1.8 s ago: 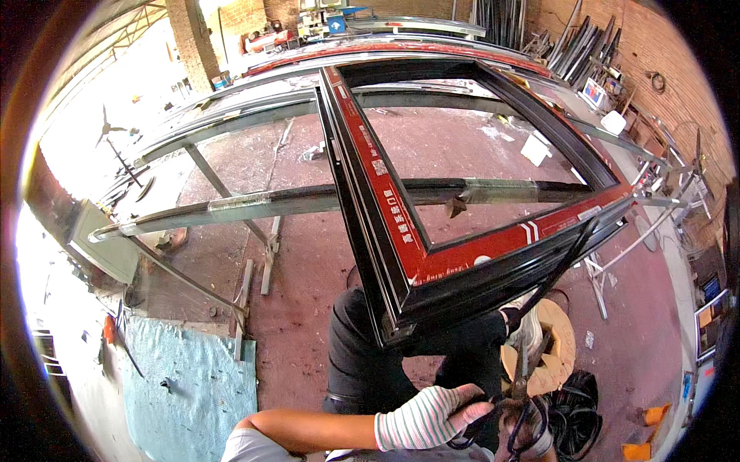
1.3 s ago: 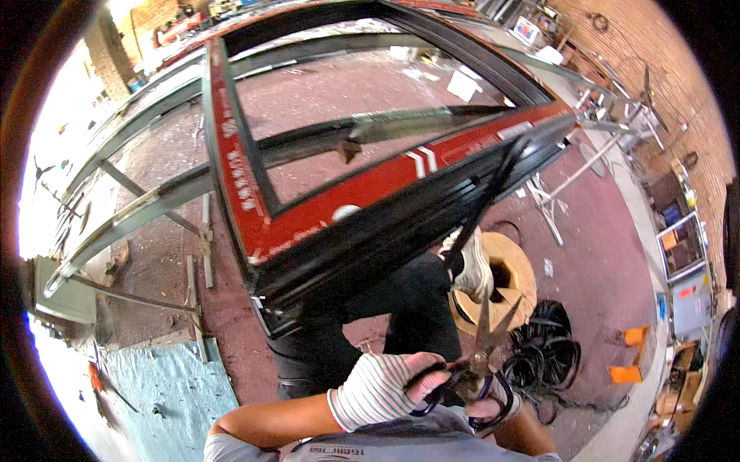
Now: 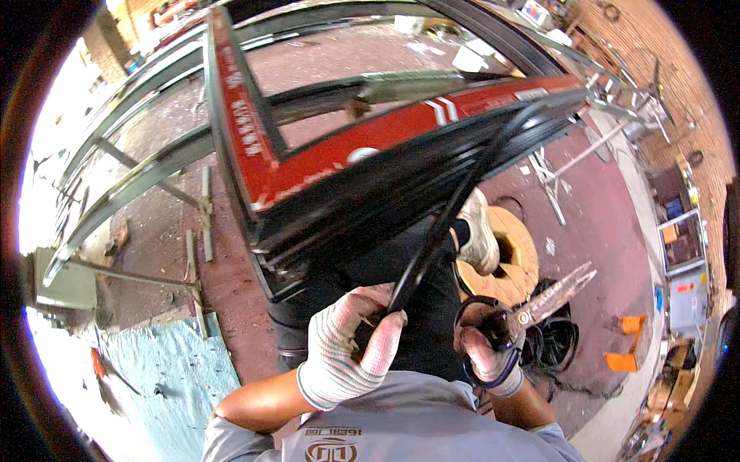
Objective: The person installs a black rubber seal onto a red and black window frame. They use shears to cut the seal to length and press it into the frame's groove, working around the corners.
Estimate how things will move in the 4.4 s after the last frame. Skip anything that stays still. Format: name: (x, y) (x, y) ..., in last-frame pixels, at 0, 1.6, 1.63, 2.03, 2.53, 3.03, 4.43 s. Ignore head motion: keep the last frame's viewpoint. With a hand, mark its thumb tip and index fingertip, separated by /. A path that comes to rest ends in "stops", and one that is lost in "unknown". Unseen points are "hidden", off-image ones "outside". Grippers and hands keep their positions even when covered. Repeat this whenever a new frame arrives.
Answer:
black-handled metal shears: (520, 318) (489, 373) (489, 375) (488, 373) (485, 371) (488, 368) (483, 365)
short black rubber seal strip: (453, 208) (468, 239) (466, 240) (472, 233) (465, 230) stops
left hand: (395, 319)/(385, 312) (462, 303)/(457, 266) (464, 299)/(458, 273) (470, 282)/(457, 266) (461, 276)/(458, 260) (464, 276)/(456, 264) (464, 275)/(454, 264)
right hand: (458, 333)/(465, 317) (467, 402)/(467, 390) (468, 406)/(470, 392) (480, 403)/(477, 390) (481, 401)/(477, 387) (482, 400)/(484, 386) (481, 394)/(479, 386)

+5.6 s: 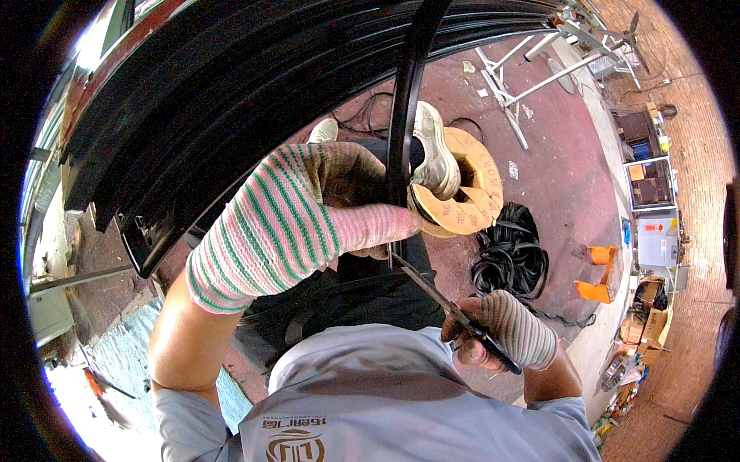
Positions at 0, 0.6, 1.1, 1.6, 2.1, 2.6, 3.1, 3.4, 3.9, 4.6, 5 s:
left hand: (415, 221)/(396, 210) (418, 218)/(396, 206) (415, 220)/(397, 209) (410, 223)/(393, 210) (416, 216)/(394, 207) (417, 218)/(382, 205) (410, 222)/(375, 208) (410, 212)/(379, 204) (417, 212)/(390, 206) (415, 223)/(388, 211) (420, 215)/(388, 213)
right hand: (452, 348)/(453, 339) (457, 352)/(451, 335) (453, 349)/(456, 336) (452, 353)/(445, 338) (440, 357)/(452, 332) (436, 353)/(461, 335) (444, 343)/(448, 325) (439, 350)/(446, 331) (444, 349)/(444, 332) (440, 347)/(455, 330) (436, 349)/(450, 332)

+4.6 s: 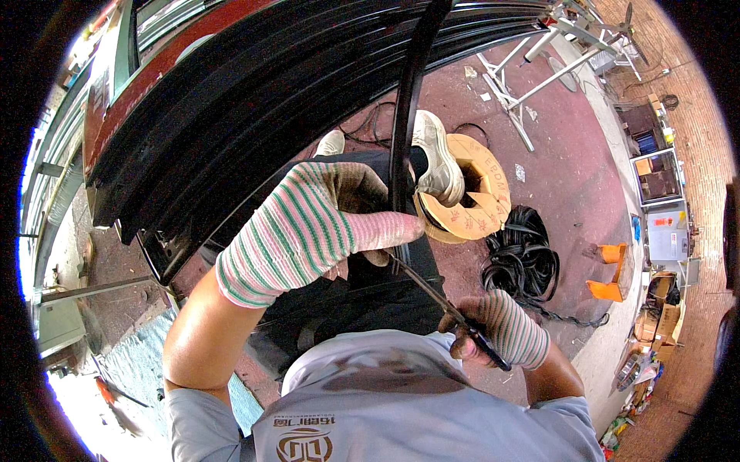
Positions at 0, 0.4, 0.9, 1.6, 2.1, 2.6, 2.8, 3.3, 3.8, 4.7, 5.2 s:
black-handled metal shears: (451, 310) (448, 310) (448, 314) (454, 306) (451, 309) (445, 310) (438, 289) (351, 181) (231, 49) stops
short black rubber seal strip: (402, 129) (401, 129) (395, 130) (403, 133) (406, 131) (400, 129) (393, 127) (410, 102) (409, 105) (202, 103) (155, 173)
left hand: (413, 231)/(388, 221) (417, 223)/(388, 222) (415, 210)/(389, 218) (418, 224)/(394, 220) (418, 230)/(393, 222) (412, 222)/(387, 220) (409, 226)/(392, 217) (328, 270)/(325, 248) (291, 275)/(270, 264) (280, 293)/(293, 257) (363, 275)/(364, 260)
right hand: (444, 349)/(460, 333) (441, 351)/(456, 335) (437, 361)/(450, 334) (444, 351)/(454, 328) (443, 357)/(464, 335) (440, 347)/(455, 327) (437, 319)/(447, 306) (353, 208)/(363, 183) (289, 160)/(294, 158) (181, 176)/(135, 147) (180, 148)/(109, 75)

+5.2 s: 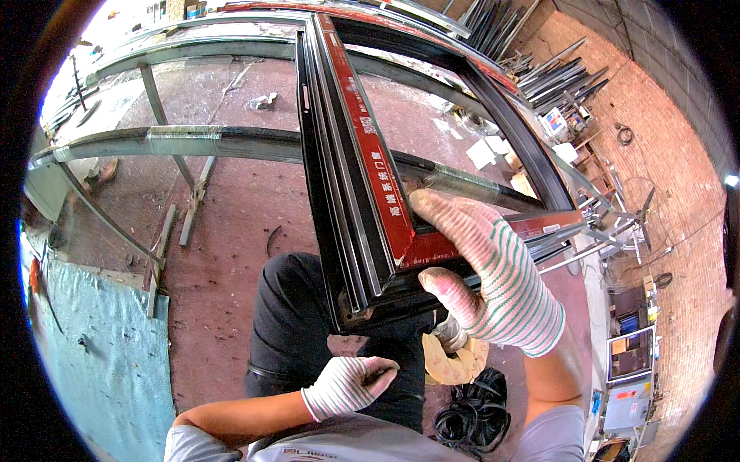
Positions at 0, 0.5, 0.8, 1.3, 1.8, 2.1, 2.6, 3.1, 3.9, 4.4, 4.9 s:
short black rubber seal strip: (422, 289) (422, 288) (417, 292) (421, 285) (446, 281) (456, 280) (461, 279) (464, 279) (462, 273) (468, 266) (480, 264)
left hand: (395, 377)/(397, 368) (383, 365)/(379, 362) (382, 366)/(378, 362) (380, 367)/(377, 363) stops
right hand: (426, 279)/(424, 208) (421, 283)/(401, 216) (406, 308)/(406, 196) (404, 308)/(395, 182) (421, 294)/(425, 231) (441, 292)/(438, 228) (452, 283)/(449, 226) (454, 282)/(458, 227) (459, 274)/(459, 216) (473, 270)/(468, 215) (486, 269)/(483, 211)

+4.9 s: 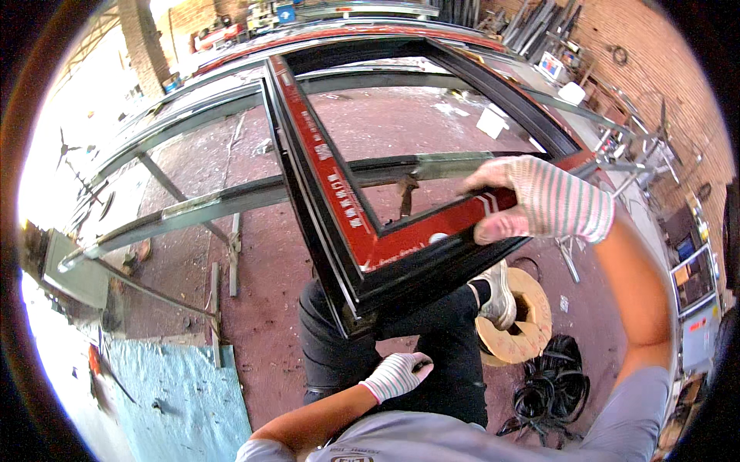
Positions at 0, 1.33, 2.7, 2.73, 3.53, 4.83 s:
red and black window frame: (414, 159) (414, 159) (414, 159) (414, 159) (414, 159) (364, 132)
short black rubber seal strip: (476, 240) (489, 228) (481, 220) (482, 220) (480, 218) hidden
left hand: (432, 367)/(428, 362) (428, 368)/(424, 363) (427, 368)/(424, 362) (427, 368)/(424, 362) (428, 367)/(423, 362) (297, 201)/(260, 162)
right hand: (478, 244)/(464, 186) (512, 215)/(497, 178) (534, 195)/(522, 165) (535, 194)/(522, 165) (533, 174)/(530, 167) (548, 131)/(536, 134)

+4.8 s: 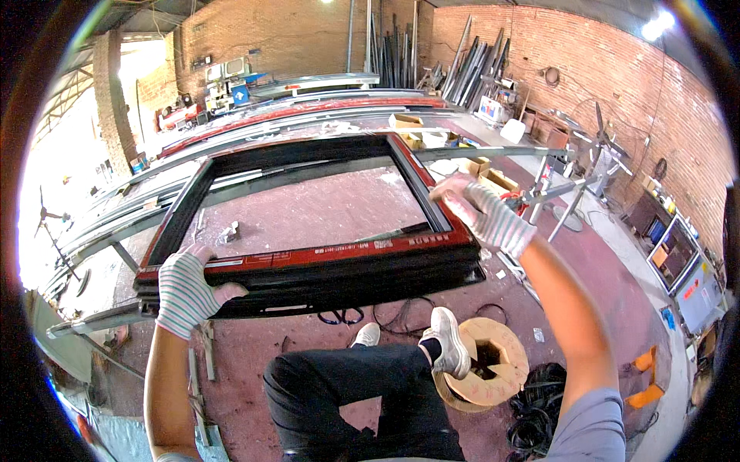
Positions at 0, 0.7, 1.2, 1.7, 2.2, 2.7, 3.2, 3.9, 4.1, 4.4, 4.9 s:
long black rubber seal strip: hidden hidden (388, 445) (365, 408) (351, 392) (408, 372) (468, 433) (275, 411) (324, 426) (331, 406) (313, 392)
left hand: (242, 294)/(212, 263) (314, 392)/(309, 366) (380, 450)/(366, 441) (306, 422)/(298, 417) (224, 406)/(222, 403) (141, 364)/(133, 351) unknown
right hand: (444, 197)/(438, 201) (373, 422)/(373, 400) (399, 446)/(399, 438) (449, 391)/(447, 382) (507, 341)/(510, 337) (519, 353)/(524, 347) (566, 362)/(557, 366) (406, 440)/(399, 405) (342, 452)/(335, 414) (338, 439)/(344, 442) (352, 355)/(352, 338)

